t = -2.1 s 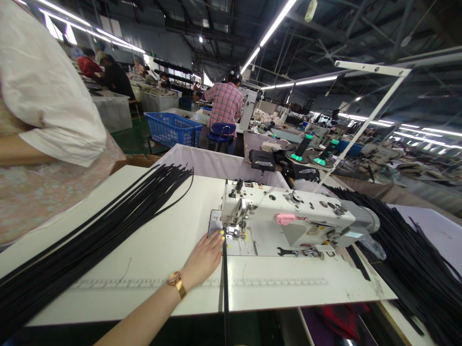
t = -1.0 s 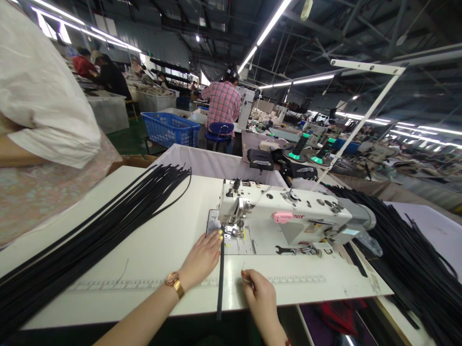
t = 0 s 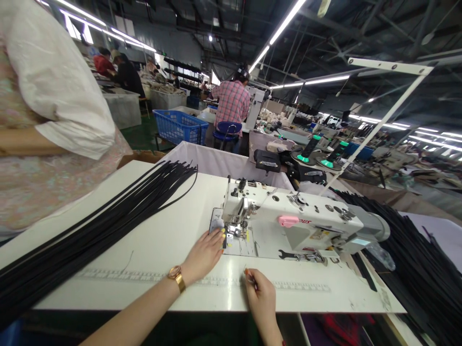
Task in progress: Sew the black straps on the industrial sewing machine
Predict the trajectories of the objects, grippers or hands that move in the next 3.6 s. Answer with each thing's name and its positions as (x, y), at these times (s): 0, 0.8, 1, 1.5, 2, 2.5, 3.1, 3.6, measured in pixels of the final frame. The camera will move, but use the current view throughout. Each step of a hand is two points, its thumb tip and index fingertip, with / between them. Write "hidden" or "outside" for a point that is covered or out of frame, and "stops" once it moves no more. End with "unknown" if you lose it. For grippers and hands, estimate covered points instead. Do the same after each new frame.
black strap: (224, 241) hidden hidden hidden hidden hidden hidden (208, 189)
thread snips: (252, 281) (251, 281) (251, 281) (250, 281) (250, 281) (249, 281) (246, 283) (238, 251)
left hand: (222, 249)/(227, 237) (222, 243)/(227, 232) (222, 244)/(227, 232) (222, 243)/(227, 232) (222, 243)/(227, 232) (220, 244)/(225, 234) (227, 223)/(228, 226) (219, 226)/(215, 228)
right hand: (248, 274)/(245, 278) (247, 274)/(244, 280) (247, 274)/(244, 279) (247, 275)/(243, 279) (247, 274)/(243, 280) (247, 275)/(245, 282) (248, 275)/(244, 281) (240, 253)/(239, 253)

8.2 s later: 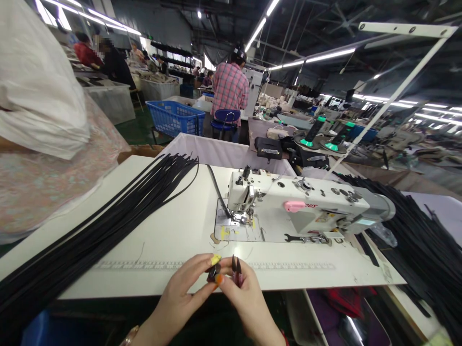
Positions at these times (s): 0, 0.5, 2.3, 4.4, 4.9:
thread snips: (237, 271) (239, 269) hidden hidden (249, 267)
small metal bobbin: (214, 274) (220, 285) (207, 268) (252, 293) (234, 271)
left hand: (210, 282)/(215, 263) (220, 282)/(218, 278) (208, 275)/(211, 268) (254, 295)/(253, 278) (232, 276)/(241, 266)
right hand: (217, 273)/(216, 265) (226, 268)/(221, 275) outside outside (237, 270)/(234, 275)

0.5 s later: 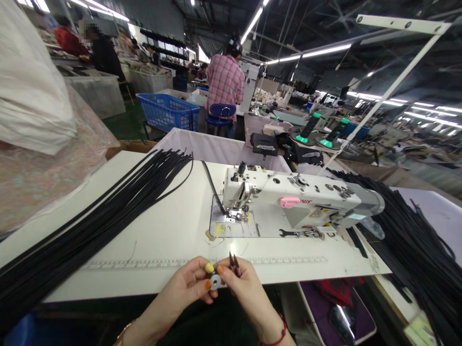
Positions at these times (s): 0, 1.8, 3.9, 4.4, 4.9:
thread snips: (235, 265) hidden hidden (244, 263) (261, 252)
small metal bobbin: (215, 282) (202, 265) (248, 287) (230, 267) (244, 254)
left hand: (215, 278)/(213, 275) (203, 272)/(206, 264) (249, 290)/(248, 273) (228, 272)/(236, 262) (239, 256)/(242, 247)
right hand: (221, 264)/(216, 272) outside outside (232, 266)/(229, 272) (252, 255)/(249, 251)

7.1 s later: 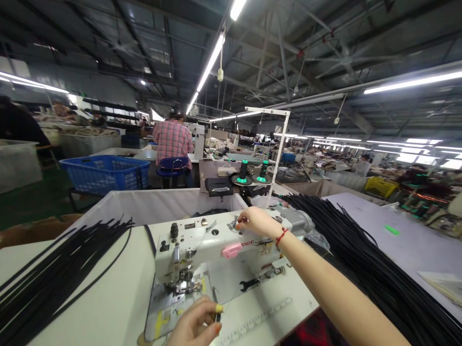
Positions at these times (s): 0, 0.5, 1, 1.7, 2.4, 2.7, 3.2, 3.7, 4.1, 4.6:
small metal bobbin: (218, 318) hidden hidden (218, 272) hidden hidden hidden (233, 258) stops
right hand: (239, 225)/(239, 226) (239, 228)/(240, 231) (243, 216)/(243, 220) (240, 220)/(241, 223) (242, 219)/(241, 222) (241, 218)/(240, 221) (246, 214)/(245, 216) (243, 216)/(242, 220) (243, 218)/(242, 222) (246, 219)/(247, 223)

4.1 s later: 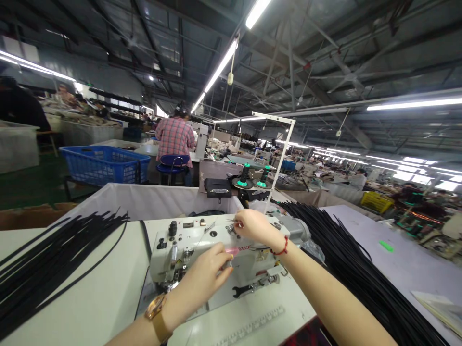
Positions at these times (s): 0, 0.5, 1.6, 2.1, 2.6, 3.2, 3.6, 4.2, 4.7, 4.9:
thread snips: hidden hidden hidden hidden hidden hidden hidden (190, 337) (191, 345) outside
small metal bobbin: (230, 263) (228, 262) hidden (228, 259) (225, 259) (231, 254) (190, 306) (160, 340) (159, 343) outside
left hand: (229, 265)/(235, 262) (226, 266)/(233, 261) (226, 264)/(233, 260) (227, 262)/(235, 257) (227, 262)/(234, 256) (233, 258)/(233, 255) (190, 313)/(194, 306) (162, 345)/(169, 333) outside/(165, 332) outside/(164, 339)
right hand: (243, 221)/(242, 225) (245, 223)/(246, 226) (245, 223)/(242, 224) (274, 204)/(271, 202) (264, 202)/(265, 209) (245, 231)/(248, 232) (200, 320)/(197, 303) (180, 332)/outside (179, 334)/outside (176, 337)/outside

